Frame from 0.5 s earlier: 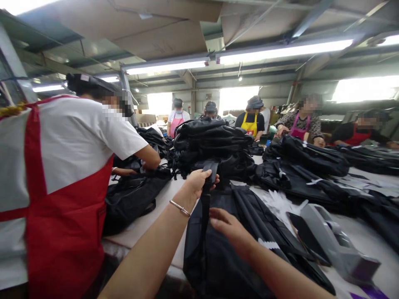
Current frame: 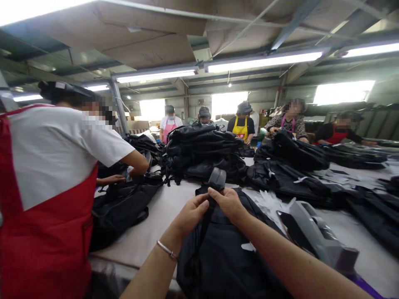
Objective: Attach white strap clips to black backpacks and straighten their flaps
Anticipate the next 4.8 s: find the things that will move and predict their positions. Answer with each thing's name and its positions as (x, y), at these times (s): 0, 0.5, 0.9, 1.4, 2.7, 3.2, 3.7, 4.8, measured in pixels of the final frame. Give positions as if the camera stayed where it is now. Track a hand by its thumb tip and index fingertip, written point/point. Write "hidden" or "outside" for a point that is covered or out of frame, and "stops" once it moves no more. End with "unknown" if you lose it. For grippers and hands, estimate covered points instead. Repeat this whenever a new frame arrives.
black backpack with shoulder straps: (228, 245) (229, 250) (230, 250) (229, 249) (237, 244) (238, 244) (238, 244) (237, 241)
left hand: (211, 198)/(215, 198) (210, 220)/(211, 229) (205, 231)/(207, 238) (207, 177)/(209, 183) (192, 254)/(192, 256) (194, 239)/(198, 254) (199, 243)/(199, 246) (203, 226)/(205, 236)
right hand: (207, 189)/(209, 195) (210, 183)/(210, 195) (209, 184)/(208, 196) (192, 209)/(195, 216) (204, 230)/(200, 214) (204, 225)/(202, 224) (205, 235)/(196, 218) (200, 220)/(197, 216)

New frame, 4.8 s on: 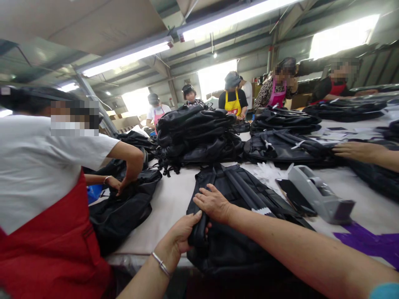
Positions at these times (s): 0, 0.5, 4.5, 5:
white serrated strap clip: hidden hidden (256, 201) (226, 201)
right hand: (199, 206)/(195, 203) (205, 209)/(200, 206) (277, 202)/(263, 200) (236, 215)/(233, 206)

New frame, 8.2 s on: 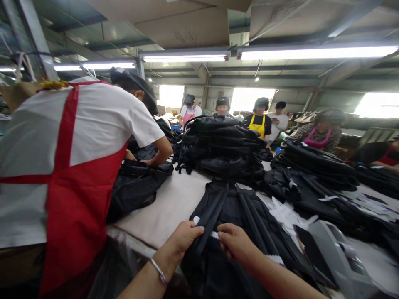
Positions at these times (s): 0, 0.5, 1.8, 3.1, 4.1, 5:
white serrated strap clip: (211, 233) (206, 225) (208, 225) (208, 228) stops
left hand: (206, 230)/(204, 234) (207, 234)/(205, 239) (212, 232)/(213, 237) (212, 233)/(212, 239) (209, 237)/(209, 244) (211, 236)/(211, 243)
right hand: (217, 234)/(216, 235) (215, 232)/(207, 234) (207, 225)/(202, 217) (206, 227)/(202, 224) (205, 230)/(204, 229) (201, 216)/(200, 218)

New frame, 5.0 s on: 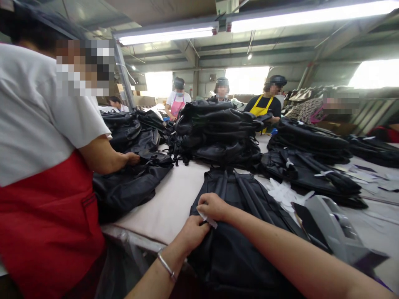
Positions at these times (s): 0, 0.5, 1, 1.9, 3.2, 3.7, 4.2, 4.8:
black backpack with shoulder straps: (237, 228) (242, 228) (241, 231) (243, 233) (250, 232) (250, 224) (250, 217) (247, 232)
white serrated strap clip: (208, 219) (207, 214) (206, 217) (207, 217) (206, 206) (209, 206) (212, 206) (210, 210)
right hand: (200, 206)/(199, 208) (212, 218)/(214, 224) (212, 219)/(217, 226) (212, 208)/(218, 220) (211, 209)/(212, 224) unknown

